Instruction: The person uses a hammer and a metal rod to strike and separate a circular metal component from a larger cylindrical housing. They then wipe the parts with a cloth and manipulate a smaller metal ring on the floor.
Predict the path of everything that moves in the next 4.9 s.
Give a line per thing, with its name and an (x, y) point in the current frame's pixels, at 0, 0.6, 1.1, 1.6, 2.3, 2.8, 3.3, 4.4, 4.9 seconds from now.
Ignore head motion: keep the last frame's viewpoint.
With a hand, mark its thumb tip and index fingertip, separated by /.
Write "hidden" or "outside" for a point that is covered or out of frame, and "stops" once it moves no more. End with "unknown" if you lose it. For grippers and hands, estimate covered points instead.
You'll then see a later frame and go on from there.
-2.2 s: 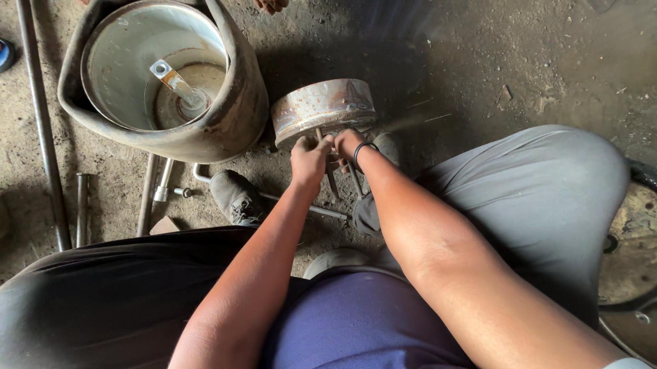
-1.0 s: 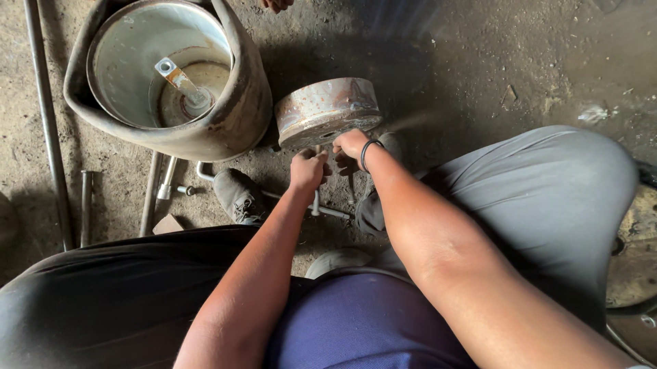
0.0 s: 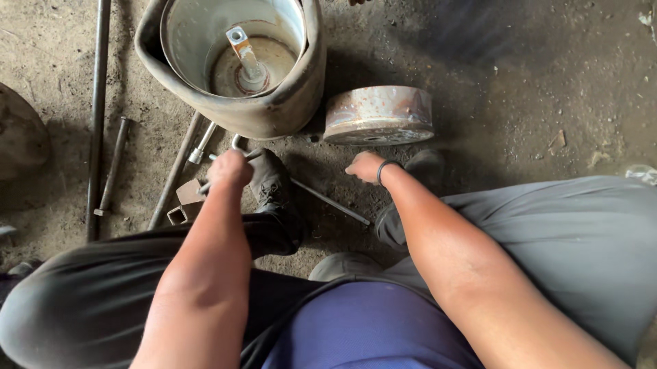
rusty round metal drum: (379, 115) (379, 115) (379, 115) (372, 120) (367, 148) (365, 140) (392, 114) (394, 102) (513, 50)
short steel rod: (228, 161) (212, 186) (219, 181) stops
left hand: (243, 168)/(241, 167) (218, 184)/(210, 186) (310, 143)/(300, 140) (333, 134)/(323, 133) (333, 124)/(332, 136) (351, 115)/(335, 114) (394, 153)/(355, 103) (382, 141)/(362, 92) (495, 121)/(476, 32)
right hand: (347, 170)/(352, 172) (345, 167)/(352, 174) (344, 84)/(355, 69) (369, 142)/(388, 99) (366, 128)/(372, 132) (372, 108)/(373, 119) (427, 94)/(423, 93) (418, 73)/(408, 77) (560, 26)/(551, 22)

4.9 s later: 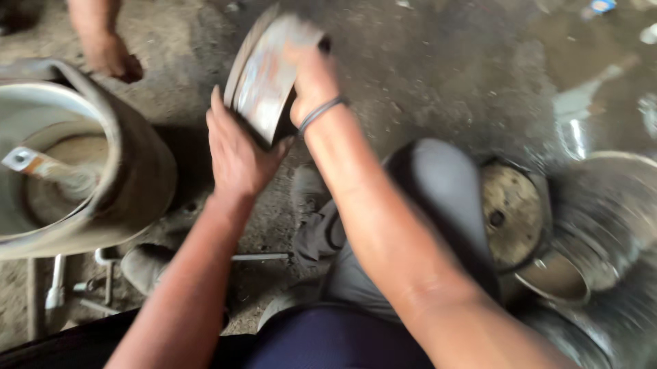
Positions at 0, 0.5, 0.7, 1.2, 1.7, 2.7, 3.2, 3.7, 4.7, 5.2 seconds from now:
rusty round metal drum: (269, 78) (473, 162) (522, 182) (502, 204) hidden hidden (449, 186) stops
large rubber-sleeved cylindrical housing: (72, 159) (72, 159) (72, 159) (72, 159) (4, 179) outside outside (24, 156) (142, 109) (112, 132)
left hand: (288, 142)/(216, 88) (222, 72)/(209, 70) (207, 105)/(195, 105) (132, 120)/(115, 110) outside (5, 176)/outside (57, 173)/outside (148, 181)/(68, 167) (114, 157)/(124, 163) (68, 129)/(88, 137)

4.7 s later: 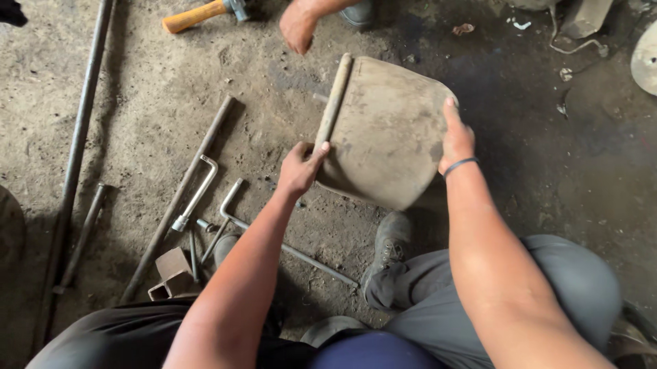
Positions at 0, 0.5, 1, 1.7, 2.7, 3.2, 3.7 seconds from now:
large rubber-sleeved cylindrical housing: (385, 131) (366, 139) (367, 174) (315, 170) (317, 91) (321, 94) (327, 93)
left hand: (324, 145)/(312, 148) (303, 109)/(305, 118) (297, 135)/(300, 148) (276, 104)/(250, 123) (271, 69)/(259, 80) (238, 120)/(247, 123) (88, 30)/(92, 31)
right hand: (448, 100)/(436, 111) (442, 110)/(409, 110) (423, 124)/(406, 129) (343, 131)/(335, 134) (342, 108)/(339, 123) (355, 104)/(358, 113) (369, 91)/(375, 88)

